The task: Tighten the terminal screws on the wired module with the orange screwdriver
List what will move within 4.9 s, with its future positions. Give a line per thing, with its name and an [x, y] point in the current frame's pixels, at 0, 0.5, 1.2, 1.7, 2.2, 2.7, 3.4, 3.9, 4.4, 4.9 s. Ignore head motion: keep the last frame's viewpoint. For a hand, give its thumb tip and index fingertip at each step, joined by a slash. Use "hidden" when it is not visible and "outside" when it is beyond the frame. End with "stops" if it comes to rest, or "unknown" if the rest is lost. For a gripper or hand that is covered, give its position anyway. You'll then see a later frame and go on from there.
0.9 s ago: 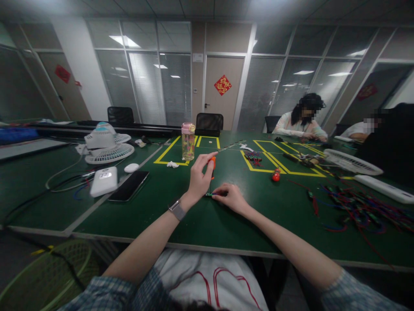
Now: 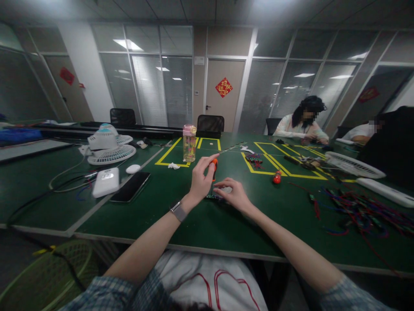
left hand: [213, 163]/[219, 156] [219, 167]/[222, 159] [144, 182]/[141, 175] [147, 184]/[145, 170] [163, 186]/[155, 177] [166, 184]/[157, 176] [214, 169]/[215, 149] [216, 160]/[221, 158] [219, 163]/[226, 159] [219, 164]/[224, 154]
right hand: [215, 190]/[214, 187] [213, 175]/[213, 176] [211, 178]/[215, 179] [211, 179]/[216, 181] [212, 179]/[217, 182] [212, 179]/[217, 182] [212, 179]/[216, 181] [213, 199]/[211, 185] [208, 203]/[208, 192] [211, 180]/[213, 180]

